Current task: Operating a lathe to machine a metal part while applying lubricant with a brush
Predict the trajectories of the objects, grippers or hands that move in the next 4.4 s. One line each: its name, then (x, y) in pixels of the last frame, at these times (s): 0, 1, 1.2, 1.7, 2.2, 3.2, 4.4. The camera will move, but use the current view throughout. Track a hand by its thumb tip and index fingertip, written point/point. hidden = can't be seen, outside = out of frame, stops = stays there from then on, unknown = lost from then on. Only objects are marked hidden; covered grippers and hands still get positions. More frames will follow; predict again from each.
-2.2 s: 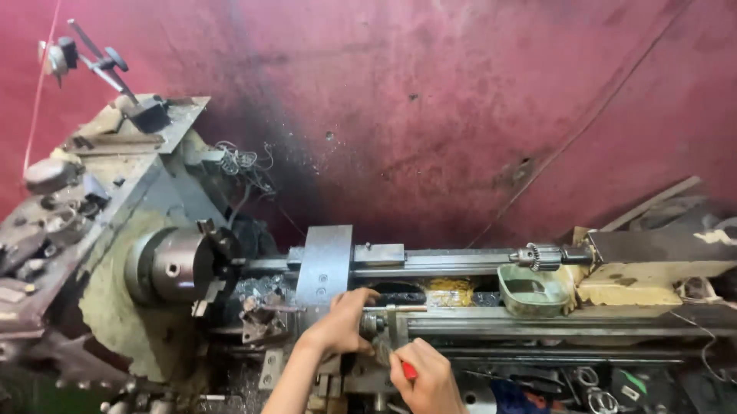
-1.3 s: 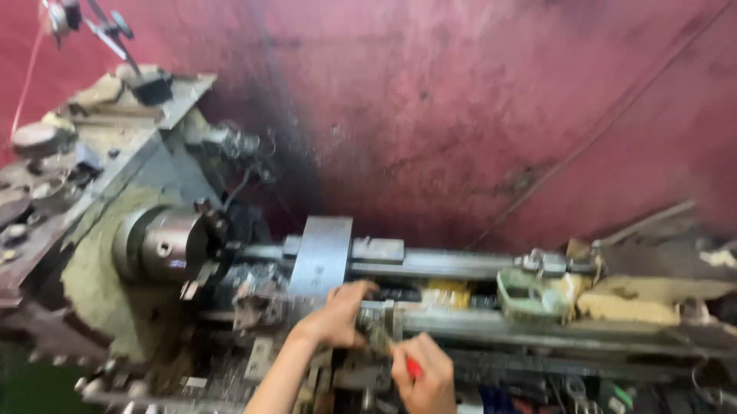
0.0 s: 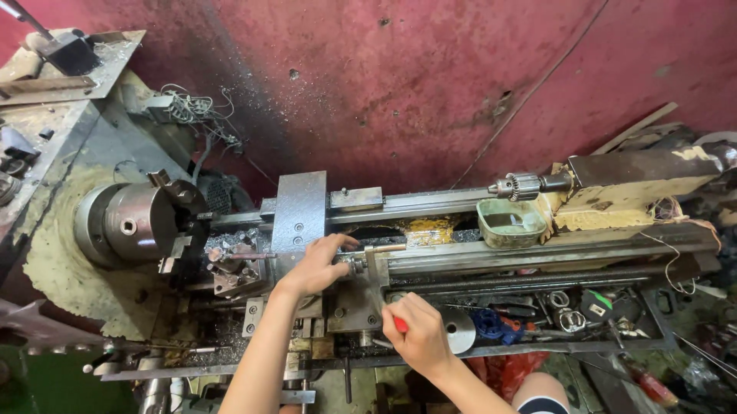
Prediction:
red-handled paintbrush: (390, 314) (392, 295) (399, 315) (402, 277) (407, 263) (397, 272) (389, 295)
right hand: (384, 308)/(391, 323) (390, 307)/(392, 313) (400, 316)/(398, 325) (406, 284)/(409, 276) (410, 258)/(415, 255) (397, 273)/(401, 274) (384, 302)/(392, 299)

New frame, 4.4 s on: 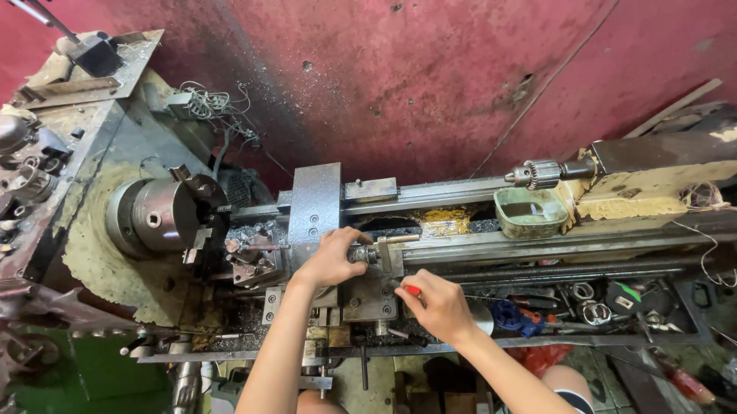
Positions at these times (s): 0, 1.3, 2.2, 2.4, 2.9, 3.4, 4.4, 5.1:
red-handled paintbrush: (402, 285) (411, 266) (407, 284) (413, 272) (396, 296) (392, 282) (394, 302) (395, 303)
left hand: (363, 266)/(370, 245) (364, 266)/(371, 243) (361, 266)/(371, 246) (360, 261)/(368, 243) (352, 252)/(369, 236) (352, 252)/(369, 237) (350, 251)/(369, 238) (355, 235)/(366, 230)
right hand: (397, 292)/(404, 289) (413, 267)/(416, 268) (409, 290)/(411, 287) (417, 272)/(419, 269) (396, 299)/(398, 301) (390, 292)/(392, 285) (391, 302)/(395, 305) (392, 311)/(395, 307)

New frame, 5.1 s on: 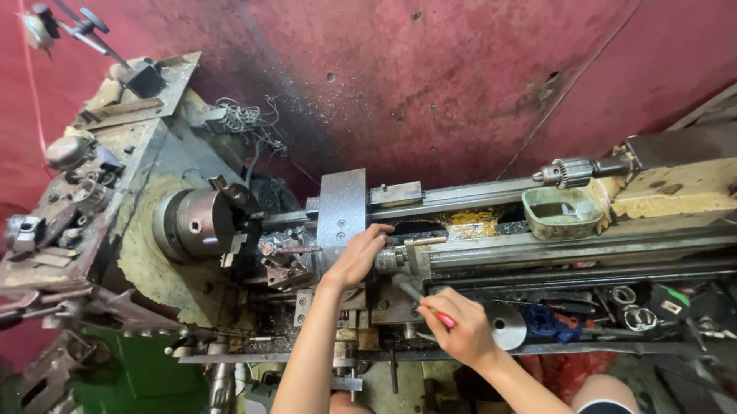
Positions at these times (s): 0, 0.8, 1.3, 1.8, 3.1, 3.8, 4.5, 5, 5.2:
red-handled paintbrush: (424, 301) (423, 295) (420, 294) (422, 287) (416, 286) (428, 289) (414, 315) (435, 279) (467, 262)
left hand: (383, 236)/(394, 232) (382, 236)/(394, 232) (382, 235)/(394, 232) (383, 234)/(395, 232) (383, 235)/(394, 232) (383, 241)/(395, 236) (387, 255)/(395, 243) (389, 262)/(397, 246) (394, 265)/(397, 247)
right hand: (421, 309)/(424, 305) (421, 301)/(422, 297) (418, 304)/(419, 298) (419, 298)/(420, 291) (415, 295)/(416, 286) (426, 298)/(426, 290) (410, 320)/(408, 306) (432, 278)/(430, 277) (469, 262)/(468, 261)

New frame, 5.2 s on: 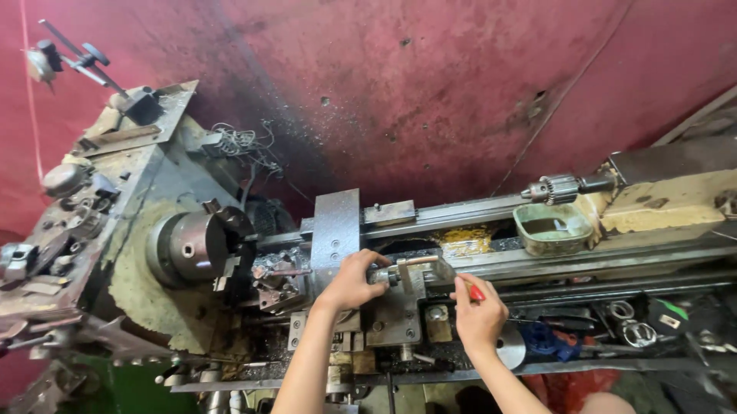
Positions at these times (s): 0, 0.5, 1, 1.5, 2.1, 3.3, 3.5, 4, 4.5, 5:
red-handled paintbrush: (457, 279) (455, 293) (456, 295) (428, 278) (447, 269) (452, 299) (460, 303) (444, 319) (444, 316) (437, 324)
right hand: (459, 280)/(458, 279) (452, 293)/(454, 290) (453, 291)/(452, 291) (432, 272)/(426, 271) (446, 271)/(443, 270) (456, 299)/(454, 295) (466, 302)/(464, 297) (447, 316)/(447, 320) (446, 318)/(447, 322) (436, 325)/(436, 324)

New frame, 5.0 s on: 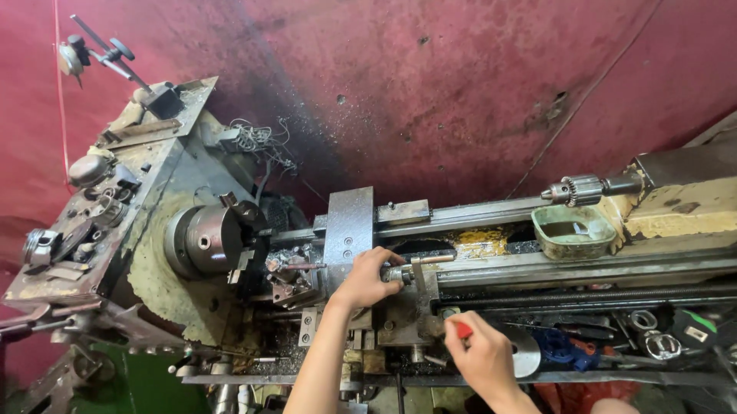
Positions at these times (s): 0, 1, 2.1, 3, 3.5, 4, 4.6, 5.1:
red-handled paintbrush: (449, 325) (617, 302) (698, 299) (523, 301) (676, 300) (535, 299) (641, 298) (609, 300)
right hand: (449, 327)/(448, 326) (622, 305)/(620, 301) (710, 303)/(707, 293) (533, 311)/(525, 302) (687, 307)/(686, 297) (535, 307)/(533, 298) (659, 307)/(656, 299) (609, 310)/(608, 303)

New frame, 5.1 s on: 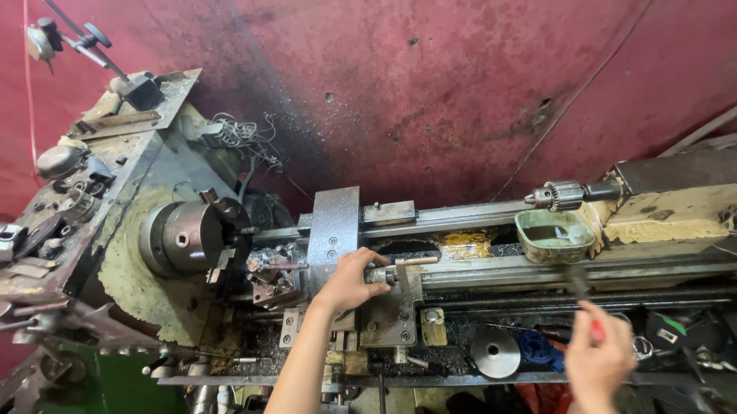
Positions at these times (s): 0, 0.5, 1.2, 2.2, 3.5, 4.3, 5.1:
red-handled paintbrush: (585, 302) (446, 305) (579, 301) (451, 269) (470, 260) (464, 250) (460, 266)
right hand: (585, 312)/(584, 305) (450, 310)/(443, 303) (589, 306)/(584, 299) (452, 264)/(452, 264) (477, 255)/(474, 256) (470, 244)/(466, 249) (463, 264)/(462, 262)

